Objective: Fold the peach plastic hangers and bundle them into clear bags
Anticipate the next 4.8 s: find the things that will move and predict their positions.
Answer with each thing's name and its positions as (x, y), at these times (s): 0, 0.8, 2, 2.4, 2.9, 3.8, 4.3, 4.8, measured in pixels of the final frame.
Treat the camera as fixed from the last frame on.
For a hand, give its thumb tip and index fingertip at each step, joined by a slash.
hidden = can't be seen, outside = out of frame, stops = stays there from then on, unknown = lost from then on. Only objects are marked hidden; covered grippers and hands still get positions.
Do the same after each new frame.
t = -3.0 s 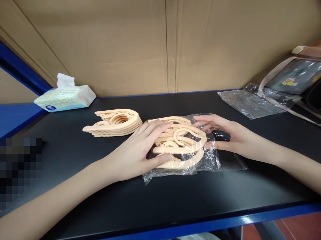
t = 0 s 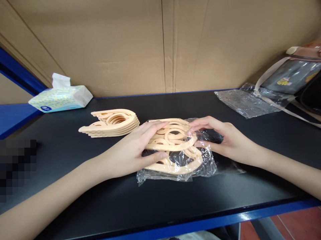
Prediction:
clear bag of folded peach hangers: (174, 149) (174, 149) (175, 151) (175, 150) (175, 150) (177, 150) (181, 148) (182, 149)
left hand: (168, 155)/(171, 125) (168, 155)/(171, 124) (169, 157)/(166, 118) (167, 157)/(166, 118) (168, 158)/(168, 122) (169, 164)/(175, 131) (207, 197)/(202, 148) (212, 209)/(209, 160)
right hand: (195, 143)/(188, 130) (192, 150)/(185, 128) (198, 151)/(199, 136) (198, 151)/(203, 142) (194, 151)/(197, 145) (217, 116)/(218, 107) (210, 128)/(212, 122) (209, 110)/(215, 126)

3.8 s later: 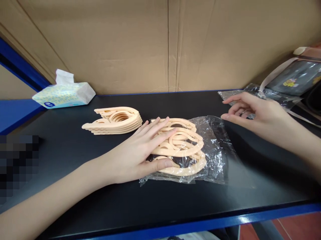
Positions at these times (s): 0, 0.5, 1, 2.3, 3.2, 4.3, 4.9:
clear bag of folded peach hangers: (181, 149) (187, 147) (188, 148) (179, 145) stops
left hand: (172, 162)/(179, 130) (212, 198)/(206, 148) (216, 210)/(213, 160) (198, 159)/(215, 155) (200, 173)/(196, 180) (197, 170)/(201, 144) (189, 169)/(200, 145)
right hand: (222, 116)/(223, 107) (214, 128)/(216, 122) (215, 110)/(220, 126) (187, 143)/(175, 127) (184, 140)/(176, 124) (189, 130)/(178, 121) (189, 129)/(178, 115)

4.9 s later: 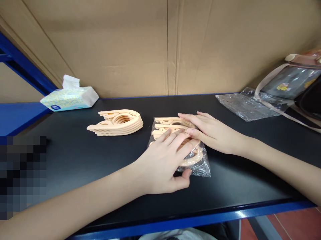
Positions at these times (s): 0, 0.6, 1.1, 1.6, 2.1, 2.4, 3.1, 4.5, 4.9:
clear bag of folded peach hangers: (178, 145) (175, 104) stops
clear plastic bag: (246, 106) (246, 106) (248, 117) (215, 156) (201, 150) (199, 150) (195, 134) (195, 131) (200, 138)
left hand: (186, 168)/(197, 146) (185, 117)/(187, 108) (183, 116)/(192, 107) (181, 146)/(184, 140) (168, 134)/(165, 136) (166, 136)/(165, 137) (168, 143)/(181, 137) (167, 150)/(177, 151) (152, 143)/(169, 138)
right hand: (186, 130)/(177, 117) (215, 107)/(219, 98) (230, 112)/(240, 116) unknown

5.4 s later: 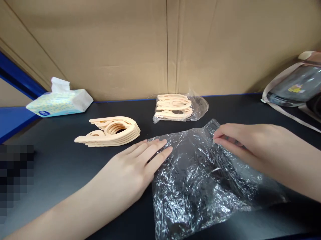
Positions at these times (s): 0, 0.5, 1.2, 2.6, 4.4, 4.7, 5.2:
clear plastic bag: (203, 179) (202, 175) (201, 175) (195, 170) (191, 169) stops
left hand: (153, 162)/(171, 151) (166, 232)/(172, 153) (160, 234)/(160, 145) (165, 209)/(167, 138) (101, 138)/(103, 107) (103, 139)/(104, 114) (108, 133)/(108, 111)
right hand: (218, 140)/(220, 148) (210, 141)/(224, 155) (223, 140)/(214, 156) (193, 211)/(168, 149) unknown

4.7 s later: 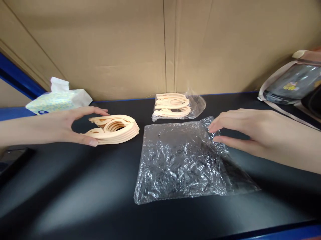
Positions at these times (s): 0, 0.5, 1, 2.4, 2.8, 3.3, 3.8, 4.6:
clear plastic bag: (187, 162) (187, 162) (187, 162) (187, 162) (187, 162) (187, 162) (187, 162) (190, 171)
folded peach plastic hanger: (111, 125) (110, 123) (136, 118) (175, 155) (173, 152) (173, 154) (196, 149) (244, 143)
left hand: (101, 137)/(103, 113) (106, 131)/(106, 110) (138, 136)/(128, 106) (163, 177)/(166, 139) (162, 168)/(167, 137) (158, 164)/(165, 142) (168, 175)/(171, 137) (166, 188)/(170, 147)
right hand: (216, 139)/(209, 137) (214, 136)/(206, 131) (205, 137)/(197, 132) (189, 149)/(196, 157) (188, 148)/(192, 156) (187, 154)/(186, 149) (198, 163)/(182, 126) (249, 152)/(225, 130)

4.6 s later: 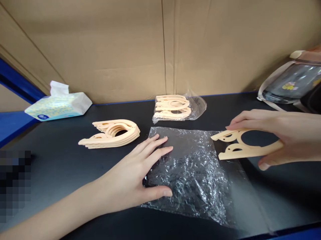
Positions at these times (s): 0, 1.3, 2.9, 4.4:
folded peach plastic hanger: (247, 143) (237, 138) (234, 142) (186, 145)
left hand: (170, 191)/(173, 149) (166, 180)/(173, 154) (169, 182)/(175, 155) (166, 184)/(179, 159)
right hand: (252, 153)/(227, 131) (247, 141)/(219, 139) (238, 156)/(222, 140) (204, 152)/(190, 122)

